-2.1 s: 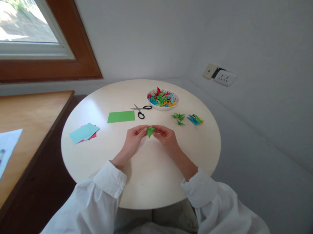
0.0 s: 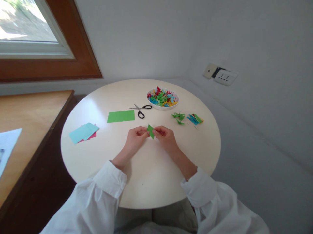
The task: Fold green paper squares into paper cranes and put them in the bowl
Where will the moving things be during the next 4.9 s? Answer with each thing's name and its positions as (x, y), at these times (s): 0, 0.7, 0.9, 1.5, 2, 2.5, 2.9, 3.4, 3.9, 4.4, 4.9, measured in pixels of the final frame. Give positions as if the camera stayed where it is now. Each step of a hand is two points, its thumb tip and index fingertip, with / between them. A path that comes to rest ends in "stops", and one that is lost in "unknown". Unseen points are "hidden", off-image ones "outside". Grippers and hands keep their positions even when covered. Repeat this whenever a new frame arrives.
right hand: (153, 131)/(152, 132) (151, 132)/(151, 134) (148, 134)/(151, 137) (149, 136)/(153, 141) (153, 130)/(155, 131) stops

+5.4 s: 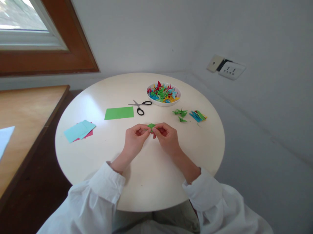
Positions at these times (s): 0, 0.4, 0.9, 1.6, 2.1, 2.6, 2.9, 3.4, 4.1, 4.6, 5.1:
left hand: (151, 131)/(151, 130) (151, 131)/(150, 131) (153, 129)/(143, 126) (152, 129)/(142, 127) (151, 129)/(143, 126) (151, 127)/(150, 130) (147, 125)/(146, 127) (150, 126)/(150, 124) (152, 129)/(149, 129) (151, 128)/(148, 127) (151, 131)/(152, 132)
right hand: (152, 129)/(154, 130) (152, 129)/(154, 130) (152, 129)/(154, 131) (152, 129)/(158, 128) (153, 127)/(159, 126) (150, 129)/(155, 126) (153, 127)/(154, 128) (151, 130)/(151, 128) (150, 131)/(151, 131) (151, 129)/(153, 131) (153, 129)/(154, 131)

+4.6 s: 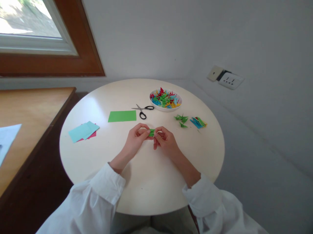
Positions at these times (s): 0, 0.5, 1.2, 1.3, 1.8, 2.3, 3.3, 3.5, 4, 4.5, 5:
right hand: (153, 133)/(154, 135) (154, 133)/(155, 135) (155, 132)/(155, 134) (155, 132)/(155, 134) (155, 132)/(154, 133) (155, 133)/(154, 135) (155, 132)/(156, 131) (154, 132)/(160, 128) (154, 132)/(160, 127) (155, 130)/(160, 126) (155, 128)/(157, 140)

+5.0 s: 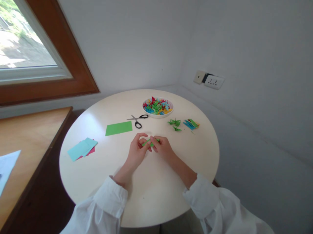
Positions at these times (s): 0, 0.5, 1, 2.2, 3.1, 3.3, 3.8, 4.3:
small folded green paper: (151, 143) (151, 144) (151, 143) (144, 126) stops
left hand: (153, 141)/(148, 137) (153, 138)/(152, 148) (152, 138)/(151, 148) (144, 126)/(142, 125) (145, 127)/(143, 127) (145, 127)/(142, 126) (146, 128)/(143, 127) (145, 128)/(144, 129)
right hand: (150, 136)/(154, 148) (149, 136)/(153, 148) (149, 136)/(154, 147) (146, 130)/(145, 127) (147, 128)/(145, 126) (146, 128)/(146, 125) (147, 129)/(146, 129) (147, 128)/(147, 129)

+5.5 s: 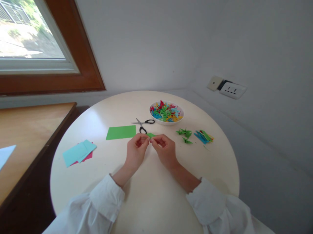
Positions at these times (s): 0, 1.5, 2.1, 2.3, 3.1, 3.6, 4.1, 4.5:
right hand: (152, 140)/(151, 141) (151, 139)/(157, 135) (153, 138)/(156, 135) (154, 139)/(154, 135) (150, 142)/(156, 141) (151, 142)/(150, 140) stops

